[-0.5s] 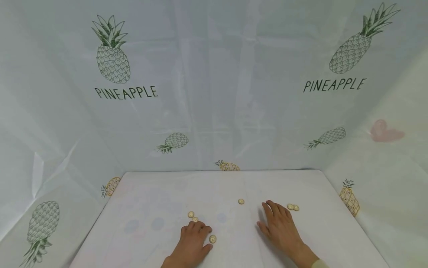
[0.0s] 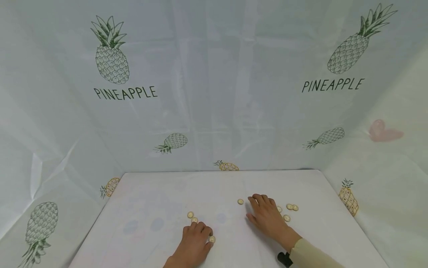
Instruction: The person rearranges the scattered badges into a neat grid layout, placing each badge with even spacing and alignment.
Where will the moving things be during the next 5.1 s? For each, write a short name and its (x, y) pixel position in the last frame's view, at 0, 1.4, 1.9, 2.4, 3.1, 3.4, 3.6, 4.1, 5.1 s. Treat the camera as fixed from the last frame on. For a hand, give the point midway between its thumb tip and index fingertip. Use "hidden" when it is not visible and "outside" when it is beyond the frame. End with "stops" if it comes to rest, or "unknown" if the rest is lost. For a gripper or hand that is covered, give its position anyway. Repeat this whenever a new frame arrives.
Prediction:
round cream badge: (240, 201) (239, 200) (240, 202) (240, 201) (239, 193) stops
right hand: (250, 210) (242, 206) (243, 205) (243, 205) (244, 196) (244, 194) (244, 194) (244, 194) (248, 196)

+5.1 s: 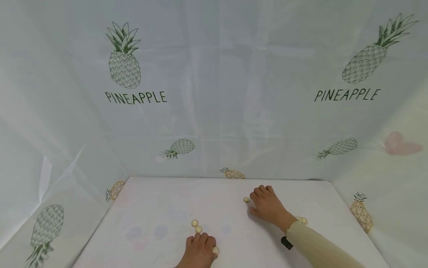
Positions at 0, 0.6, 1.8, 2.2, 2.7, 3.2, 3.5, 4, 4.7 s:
round cream badge: (287, 220) (287, 220) (278, 217) (276, 217) (274, 215) (266, 210) (259, 205) (238, 198) (233, 198)
right hand: (255, 205) (299, 228) (284, 221) (281, 220) (281, 219) (273, 213) (265, 207) (244, 200) (237, 201)

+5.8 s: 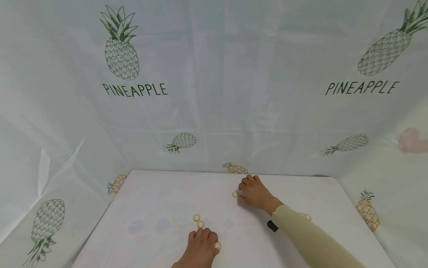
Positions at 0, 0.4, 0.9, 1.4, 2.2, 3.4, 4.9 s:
round cream badge: (293, 231) (293, 231) (293, 231) (292, 230) (289, 229) (284, 225) (238, 200)
right hand: (242, 196) (260, 199) (286, 214) (299, 235) (293, 234) (290, 229) (242, 202)

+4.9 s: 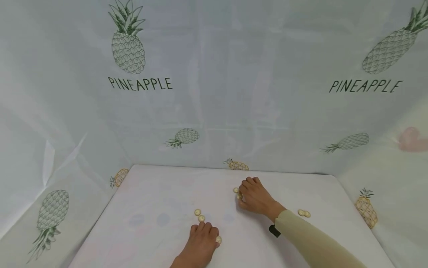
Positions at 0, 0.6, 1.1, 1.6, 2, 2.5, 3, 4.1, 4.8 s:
round cream badge: (239, 196) (224, 189) stops
right hand: (243, 198) (229, 192) (225, 191) (226, 192) (229, 191) (251, 199) (292, 210) (303, 227) (302, 227)

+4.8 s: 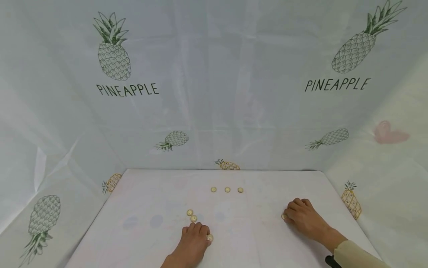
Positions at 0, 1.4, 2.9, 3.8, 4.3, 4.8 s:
round cream badge: (284, 216) (267, 206) (242, 201) stops
right hand: (289, 220) (274, 208) (247, 204) stops

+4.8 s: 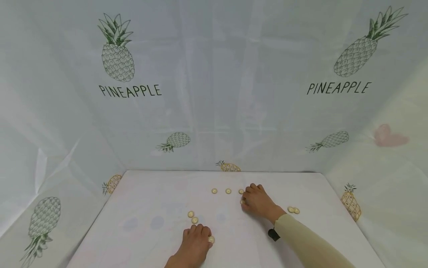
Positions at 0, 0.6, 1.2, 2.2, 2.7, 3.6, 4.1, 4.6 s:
right hand: (246, 205) (246, 205) (253, 206) (307, 211) (299, 213) (294, 215) (292, 215) (290, 215)

